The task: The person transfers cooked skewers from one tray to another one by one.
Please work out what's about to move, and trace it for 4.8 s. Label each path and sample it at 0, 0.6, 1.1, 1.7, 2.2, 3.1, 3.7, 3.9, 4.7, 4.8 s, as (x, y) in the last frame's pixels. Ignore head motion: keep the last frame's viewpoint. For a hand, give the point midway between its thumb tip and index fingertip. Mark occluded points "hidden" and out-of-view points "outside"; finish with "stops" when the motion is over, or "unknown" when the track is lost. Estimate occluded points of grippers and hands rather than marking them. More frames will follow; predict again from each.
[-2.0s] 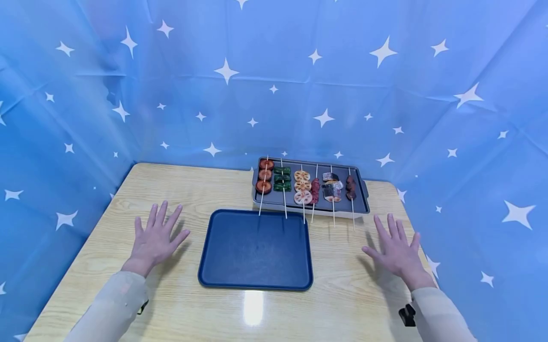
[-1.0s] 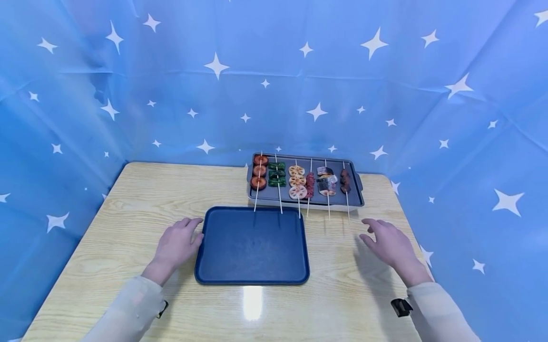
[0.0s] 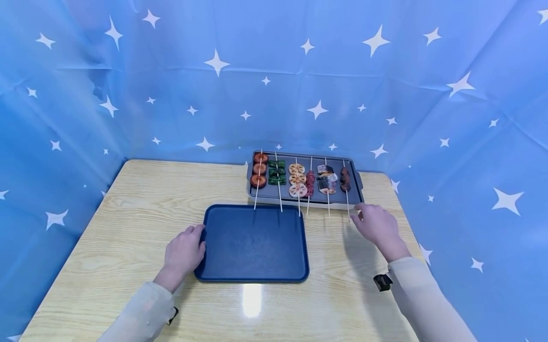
dark brown meat skewer: (345, 180) (345, 180) (345, 179) (345, 181) (343, 182) (346, 178) (328, 196) (324, 207) (329, 233) (325, 235)
right hand: (360, 211) (360, 214) (358, 215) (354, 216) (352, 217) (353, 222) (349, 246) (351, 256) (365, 280) (361, 281)

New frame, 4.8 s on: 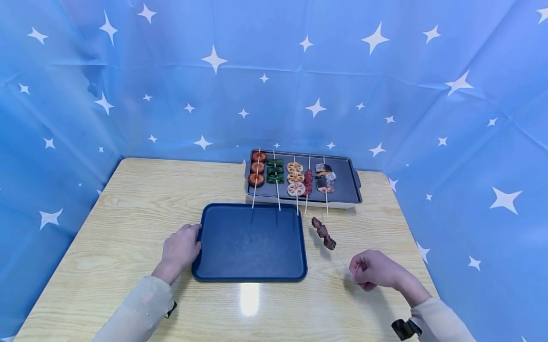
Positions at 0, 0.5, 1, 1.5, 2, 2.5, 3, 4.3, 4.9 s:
dark brown meat skewer: (324, 234) (309, 230) (303, 229) (300, 230) (297, 230) stops
right hand: (360, 280) (340, 274) (328, 273) (317, 276) (308, 277) (305, 279) (305, 279) (320, 259) (335, 234)

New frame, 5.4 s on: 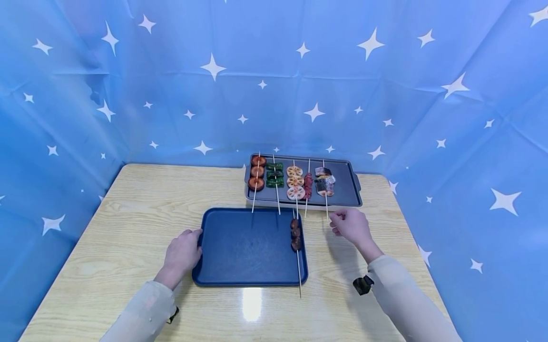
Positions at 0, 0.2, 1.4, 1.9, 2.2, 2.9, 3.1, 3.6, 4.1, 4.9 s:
silver and black fish skewer: (325, 181) (325, 181) (324, 182) (324, 182) (324, 182) (325, 184) (325, 184) (326, 185) (329, 184) (328, 196)
right hand: (338, 218) (334, 216) (333, 215) (333, 214) (332, 213) (333, 217) (333, 218) (336, 219) (336, 222) (344, 242)

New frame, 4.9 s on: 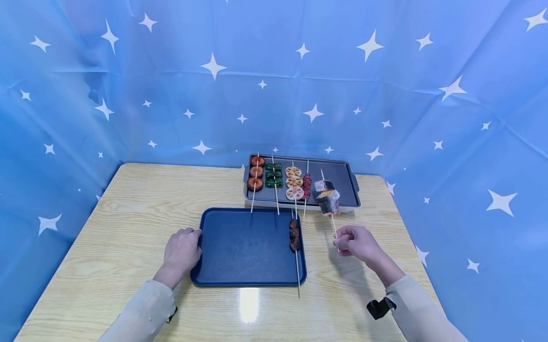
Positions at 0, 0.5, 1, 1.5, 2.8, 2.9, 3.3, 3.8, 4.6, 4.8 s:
silver and black fish skewer: (327, 197) (328, 213) (330, 227) (327, 235) (295, 237) (294, 236) (290, 234) (285, 234) (278, 236) (278, 236)
right hand: (343, 242) (353, 258) (361, 273) (362, 280) (324, 279) (322, 278) (314, 275) (304, 276) (287, 280) (286, 281)

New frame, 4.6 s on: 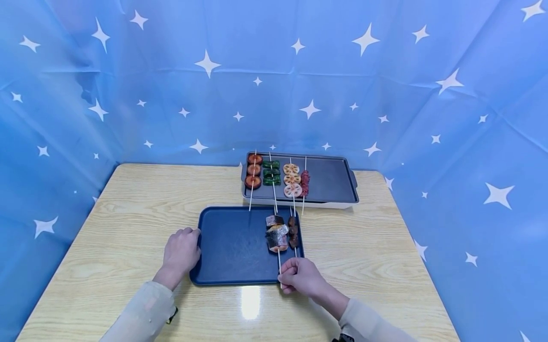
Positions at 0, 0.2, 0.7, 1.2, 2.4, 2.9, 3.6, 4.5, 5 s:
right hand: (286, 278) (285, 279) (287, 281) (287, 280) (316, 233) (319, 219) (313, 211) stops

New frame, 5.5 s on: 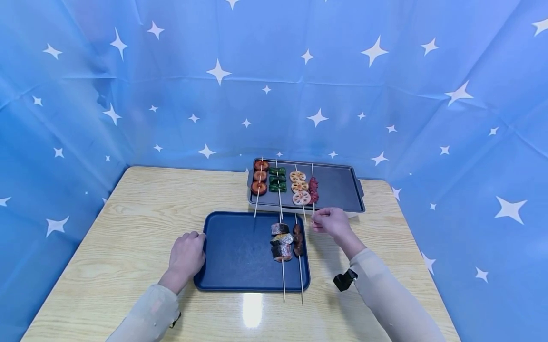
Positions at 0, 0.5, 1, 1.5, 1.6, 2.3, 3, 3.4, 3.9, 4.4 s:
red meat skewer: (313, 190) (320, 189) (321, 190) (319, 188) (319, 188) (307, 192) (289, 208) (283, 217) (279, 233) (275, 244)
right hand: (320, 217) (326, 217) (329, 218) (327, 219) (327, 220) (318, 226) (302, 245) (298, 256) (294, 274) (292, 285)

